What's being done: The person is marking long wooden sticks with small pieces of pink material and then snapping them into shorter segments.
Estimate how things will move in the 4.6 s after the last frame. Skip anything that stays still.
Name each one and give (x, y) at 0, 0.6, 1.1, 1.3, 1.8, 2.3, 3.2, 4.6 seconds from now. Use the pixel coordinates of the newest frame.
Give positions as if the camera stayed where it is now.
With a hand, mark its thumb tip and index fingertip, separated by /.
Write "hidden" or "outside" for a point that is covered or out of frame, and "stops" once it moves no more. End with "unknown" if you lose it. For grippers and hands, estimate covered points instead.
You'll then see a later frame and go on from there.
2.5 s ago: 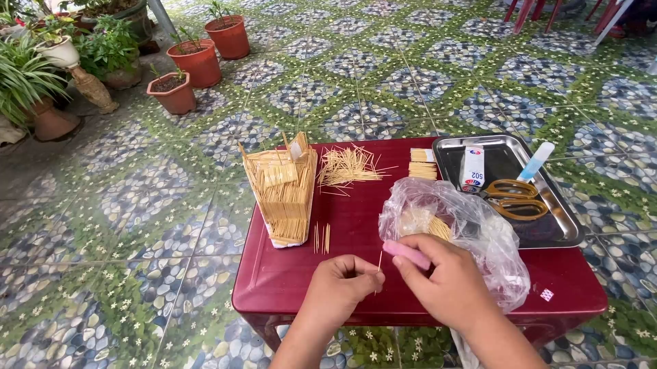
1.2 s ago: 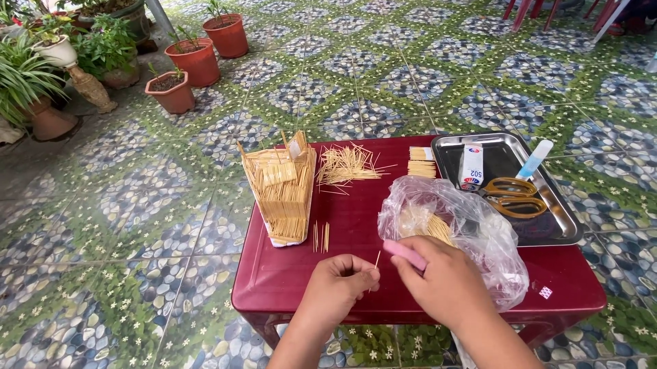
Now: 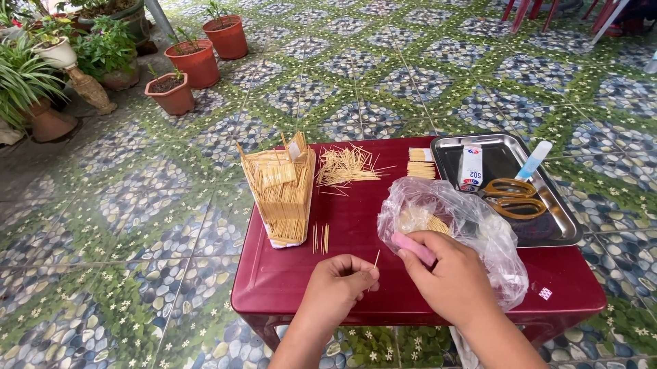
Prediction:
small pink block: (414, 249) (403, 266) (398, 261) (395, 266) (400, 256) (415, 249) (401, 271) (397, 274)
right hand: (404, 252)/(403, 243) (399, 278)/(382, 256) (396, 262)/(391, 268) (394, 275)/(379, 262) (396, 265)/(392, 252) (409, 256)/(407, 244) (379, 300)/(378, 242) (380, 304)/(377, 247)

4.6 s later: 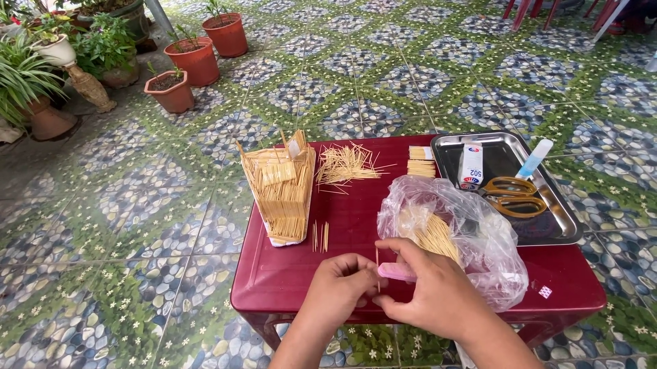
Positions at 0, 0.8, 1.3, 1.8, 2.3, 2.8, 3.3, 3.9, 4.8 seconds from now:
small pink block: (396, 272) (448, 237) (449, 245) (456, 243) (437, 245) (404, 269) (401, 251) (402, 260) (412, 249)
thin wooden stick: (378, 270) (340, 249) (319, 237) stops
left hand: (377, 276)/(381, 279) (341, 240)/(341, 239) (379, 267)/(387, 267) (379, 266)/(387, 267) (385, 263)/(390, 262) (385, 262)/(386, 267) (374, 261)/(373, 257) (379, 266)/(378, 265) (384, 272)/(386, 275)
right hand: (380, 302)/(376, 245) (448, 245)/(445, 226) (448, 256)/(455, 258) (457, 245)/(459, 268) (415, 252)/(417, 261) (392, 276)/(401, 286) (398, 250)/(397, 261) (393, 265)/(387, 257) (404, 255)/(398, 242)

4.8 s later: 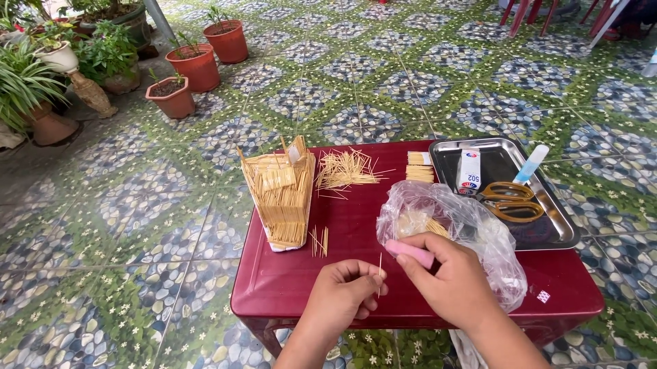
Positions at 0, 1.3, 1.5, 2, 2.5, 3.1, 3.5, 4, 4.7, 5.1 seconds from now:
small pink block: (410, 253) (407, 269) (398, 270) (399, 272) (401, 274) (411, 257) (415, 255) (401, 281) (411, 254) (406, 264)
thin wooden stick: (380, 275) (378, 270) (375, 267) (382, 275) (383, 278) (381, 280) (381, 280) (368, 262) (385, 280) (383, 279)
right hand: (402, 259)/(396, 246) (395, 278)/(394, 288) (390, 272)/(388, 279) (393, 280)/(381, 273) (395, 282)/(384, 277) (404, 262)/(401, 253) (406, 261)/(401, 250) (396, 287)/(381, 288) (404, 262)/(395, 251) (399, 274)/(387, 266)

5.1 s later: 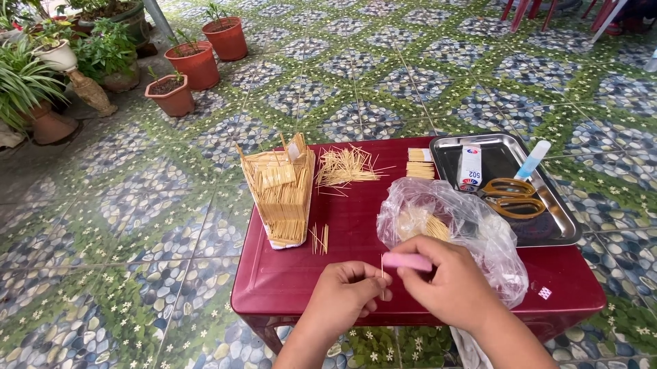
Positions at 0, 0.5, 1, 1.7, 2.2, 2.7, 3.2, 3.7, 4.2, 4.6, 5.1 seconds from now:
small pink block: (407, 261) (397, 269) (425, 243) (453, 245) (455, 250) (470, 236) (412, 259) (402, 258) (403, 256) (404, 254) (412, 254)
thin wooden stick: (383, 277) (381, 280) (333, 247) (323, 240) stops
thin wooden stick: hidden hidden hidden hidden hidden hidden (374, 254) (377, 260) (382, 273) stops
left hand: (387, 279)/(390, 285) (382, 281)/(389, 286) (334, 251)/(329, 257) (376, 264)/(381, 265) (379, 267)/(385, 271) (378, 266)/(384, 269) (379, 258)/(382, 254) (383, 266)/(383, 270) (388, 280)/(387, 279) (383, 278)/(385, 280) (379, 276)/(389, 282)
right hand: (399, 271)/(387, 263) (394, 281)/(382, 270) (419, 249)/(414, 239) (448, 253)/(455, 251) (452, 250)/(462, 275) (465, 237)/(470, 257) (389, 262)/(385, 270) (394, 259)/(385, 258) (394, 265)/(390, 254) (393, 261)/(394, 254) (402, 260)/(402, 250)

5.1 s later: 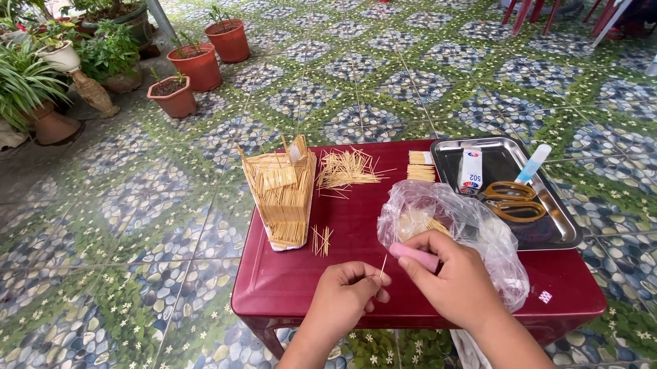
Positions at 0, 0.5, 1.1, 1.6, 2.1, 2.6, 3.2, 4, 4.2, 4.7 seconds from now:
small pink block: (414, 256) (412, 271) (405, 269) (401, 274) (407, 259) (416, 256) (432, 245) (448, 257) stops
thin wooden stick: (381, 274) (379, 276) (378, 270) (383, 273) (382, 278) (383, 275) (355, 261) (329, 245) (323, 241) (323, 241)
left hand: (381, 278)/(390, 284) (382, 276)/(383, 283) (381, 272)/(385, 274) (389, 284)/(389, 280) (385, 282)/(390, 285) (382, 281)/(391, 279) (359, 269)/(360, 272) (354, 252)/(358, 252) (364, 260)/(369, 261) (365, 262)/(372, 264)
right hand: (404, 262)/(404, 253) (403, 274)/(386, 258) (391, 271)/(390, 267) (391, 281)/(386, 274) (395, 265)/(392, 255) (404, 260)/(404, 254) (419, 248)/(419, 240) (444, 272)/(457, 271) (448, 266)/(455, 275) (445, 264)/(457, 270)

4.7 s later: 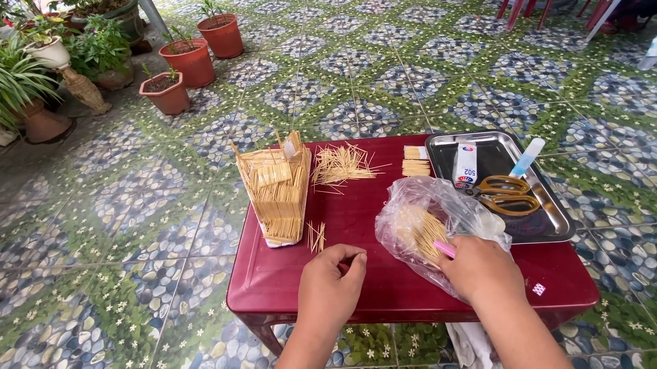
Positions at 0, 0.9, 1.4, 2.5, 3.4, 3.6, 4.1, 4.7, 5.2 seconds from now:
small pink block: (446, 249) (450, 249) (443, 245) (396, 257) (395, 259) (408, 249) (406, 266) (398, 265) (405, 255)
thin wooden stick: hidden hidden hidden (370, 259) (378, 272) (375, 269) (373, 270) (373, 264) (378, 270)
left hand: (360, 258)/(367, 260) (363, 259)/(368, 262) (377, 259)/(382, 257) (374, 264)/(374, 265) (380, 271)/(382, 277) (378, 270)/(384, 275) (375, 273)/(380, 275) (375, 265)/(376, 274) (381, 273)/(381, 281)
right hand: (440, 259)/(452, 265) (449, 259)/(457, 271) (424, 253)/(427, 255) (386, 263)/(381, 256) (387, 268)/(384, 257) (396, 254)/(393, 246) (406, 276)/(379, 259) (387, 267)/(384, 271) (397, 263)/(386, 253)

